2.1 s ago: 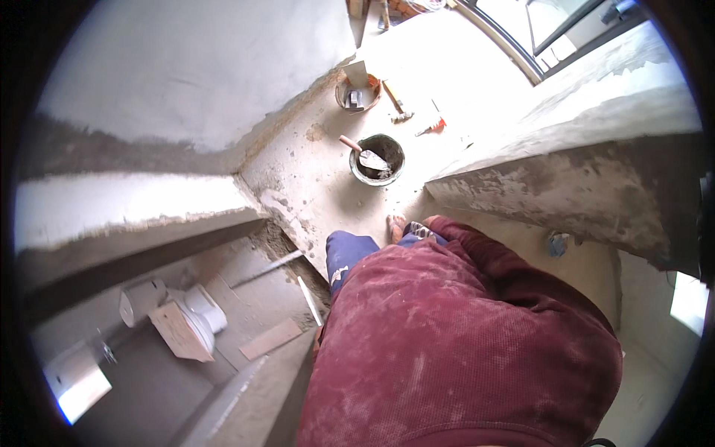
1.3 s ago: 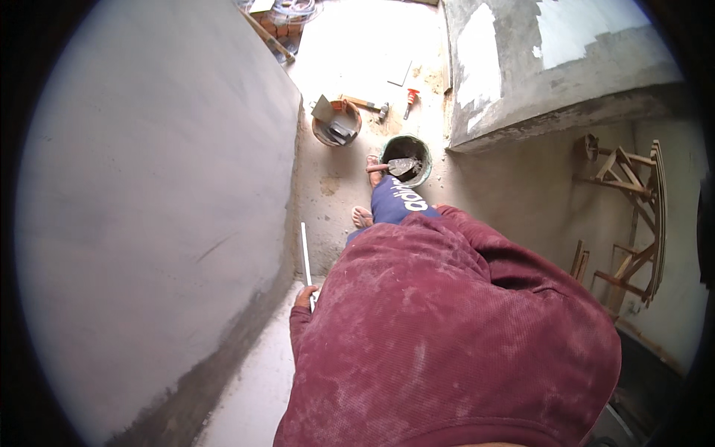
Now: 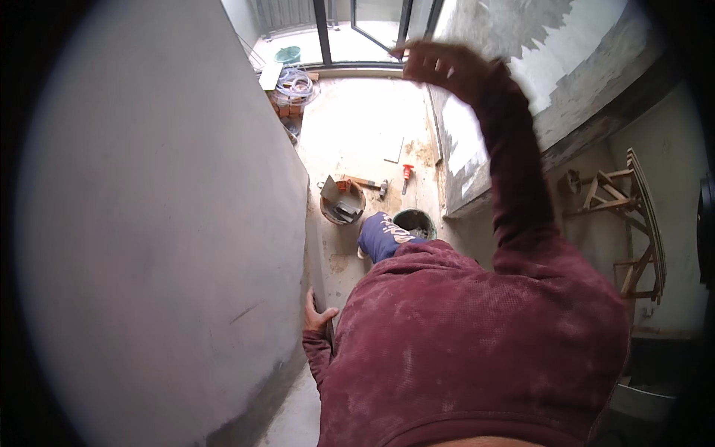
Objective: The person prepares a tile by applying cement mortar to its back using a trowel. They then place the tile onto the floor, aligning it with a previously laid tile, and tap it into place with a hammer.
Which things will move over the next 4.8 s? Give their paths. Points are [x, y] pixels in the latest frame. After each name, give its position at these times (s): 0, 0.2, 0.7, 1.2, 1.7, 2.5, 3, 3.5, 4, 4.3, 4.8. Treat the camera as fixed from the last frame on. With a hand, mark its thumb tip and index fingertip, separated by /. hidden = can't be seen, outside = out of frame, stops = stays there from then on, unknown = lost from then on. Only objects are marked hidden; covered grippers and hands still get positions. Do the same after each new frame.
long beige tile: [318, 279] [302, 232] [291, 39] [312, 22] [344, 28] [375, 54] [362, 75] [365, 83] [371, 86] [377, 92] [380, 111]
orange bucket with tools: [342, 202] [342, 202] [342, 202] [342, 202] [342, 202] [342, 202] [338, 204] [339, 203] [339, 222] [333, 248] [339, 244]
left hand: [336, 309]/[312, 287] [317, 270]/[297, 241] [297, 63]/[303, 51] [299, 13]/[316, 15] [342, 18]/[352, 29] [390, 50]/[378, 64] [373, 71]/[358, 85] [374, 78]/[359, 91] [381, 82]/[366, 95] [382, 86]/[370, 98] [379, 105]/[372, 113]
right hand: [404, 76]/[395, 58] [414, 201]/[415, 193] [419, 206]/[417, 207] [404, 194]/[405, 198] [394, 151]/[393, 157] [309, 138]/[309, 138] [335, 209]/[339, 213] [336, 209]/[332, 213] [322, 223]/[318, 225] [318, 247]/[316, 251] [358, 195]/[359, 199]

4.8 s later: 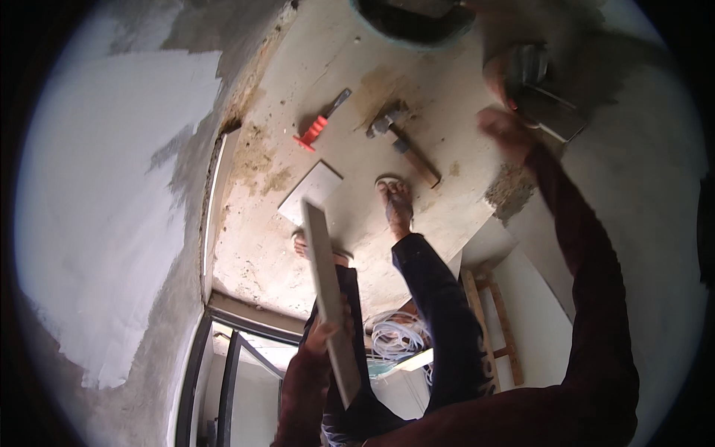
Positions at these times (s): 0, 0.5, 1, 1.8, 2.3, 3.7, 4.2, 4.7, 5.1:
long beige tile: [330, 302] [308, 163] [299, 121] [263, 158] [295, 87] [267, 58] [298, 46] [317, 61] [313, 66]
left hand: [335, 325]/[345, 298] [323, 206]/[280, 185] [277, 158]/[266, 156] [278, 160]/[273, 135] [271, 117]/[279, 96] [247, 68]/[258, 68] [296, 93]/[287, 86] [252, 159]/[230, 135] [267, 159]/[246, 133]
right hand: [478, 134]/[476, 126] [320, 175]/[316, 170] [292, 141]/[277, 128] [342, 95]/[288, 109] [303, 40]/[293, 44] [268, 33]/[278, 26] [295, 24]/[305, 22] [321, 34]/[330, 27] [320, 35]/[332, 29]

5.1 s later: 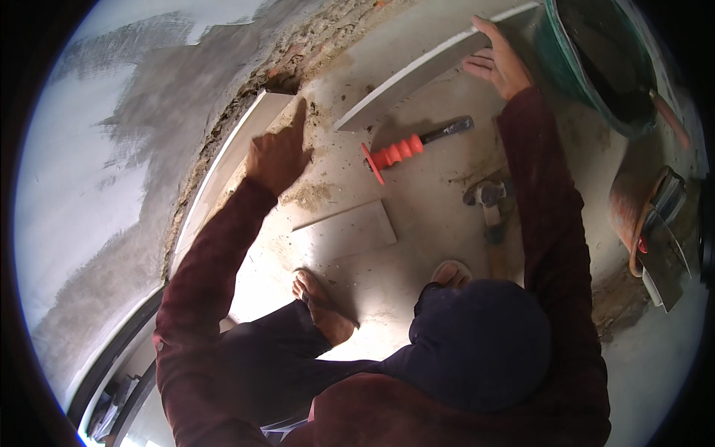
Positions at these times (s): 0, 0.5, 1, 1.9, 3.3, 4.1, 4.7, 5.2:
long beige tile: [430, 67] [436, 73] [433, 75] [431, 85] stops
chisel with red-orange grip: [408, 148] [408, 148] [408, 148] [421, 149] [247, 25] [251, 41] [259, 39] [257, 34]
wooden-handled hammer: [492, 219] [492, 219] [492, 219] [497, 228] [536, 210] [413, 150] [375, 85] [408, 111]
left hand: [311, 155]/[300, 103] [376, 123]/[375, 118] [370, 115]/[368, 118] [408, 170]/[402, 137] [303, 39]/[276, 18] [292, 49]/[264, 17] [300, 49]/[263, 11] [294, 47]/[265, 6]
right hand: [474, 23]/[480, 31] [473, 2]/[503, 19] [526, 103]/[530, 96] [487, 231]/[511, 221] [503, 193]/[494, 169] [408, 134]/[442, 127] [344, 82]/[365, 68] [366, 76]/[394, 76]

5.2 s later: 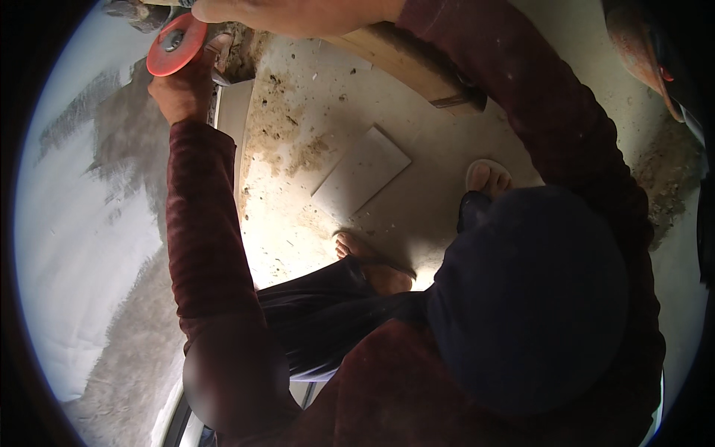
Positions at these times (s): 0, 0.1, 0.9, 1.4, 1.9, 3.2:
chisel with red-orange grip: [184, 51] [186, 45] [200, 28] [323, 70] [358, 141] [354, 140]
wooden-handled hammer: [290, 16] [306, 14] [341, 19] [455, 18] [489, 108] [488, 104]
left hand: [217, 42]/[177, 31] [220, 37]/[184, 26] [243, 30]/[208, 17] [320, 75]/[319, 55] [368, 140]/[368, 118] [265, 110]/[245, 83]
right hand: [230, 15]/[259, 1] [240, 7]/outside outside [452, 48]/[456, 11] [493, 128]/[500, 97] [492, 122]/[498, 92]

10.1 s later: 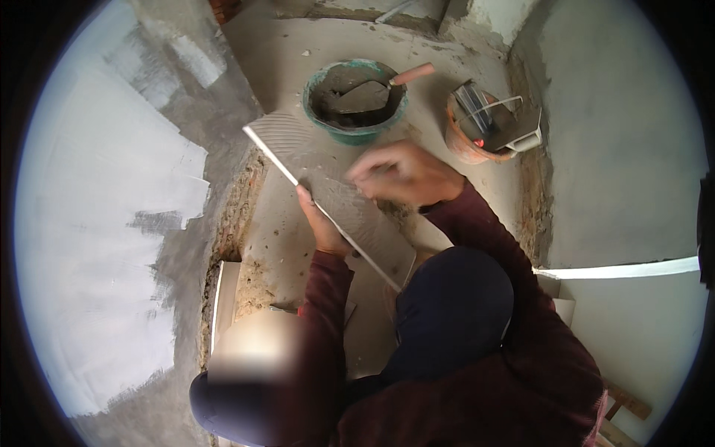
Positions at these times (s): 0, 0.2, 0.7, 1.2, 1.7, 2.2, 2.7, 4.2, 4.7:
long beige tile: [330, 201] [322, 221] [303, 253] [304, 263] [308, 253] [308, 255] [315, 252] [310, 241] [310, 241]
green mortar bucket: [355, 101] [355, 101] [362, 96] [387, 131] stops
pointed trowel with wooden handle: [383, 88] [383, 88] [388, 90] [414, 141] stops
paintbrush with red-tipped handle: [480, 140] [480, 140] [480, 140] [480, 140] [490, 142] [502, 147] [419, 115] [520, 141] [401, 110]
left hand: [299, 191]/[340, 173] [294, 202]/[334, 196] [282, 244]/[304, 237] [279, 248]/[290, 247] [285, 241]/[284, 237] [293, 254]/[284, 252] [287, 235]/[284, 241] [355, 184]/[370, 187] [357, 183]/[376, 185]
right hand: [378, 180]/[369, 166] [427, 85]/[434, 72] [413, 108]/[394, 119] [440, 191]/[439, 191] [482, 146]/[487, 145] [530, 165]/[528, 166] [443, 141]/[441, 127] [547, 160]/[537, 151] [419, 122]/[411, 116]

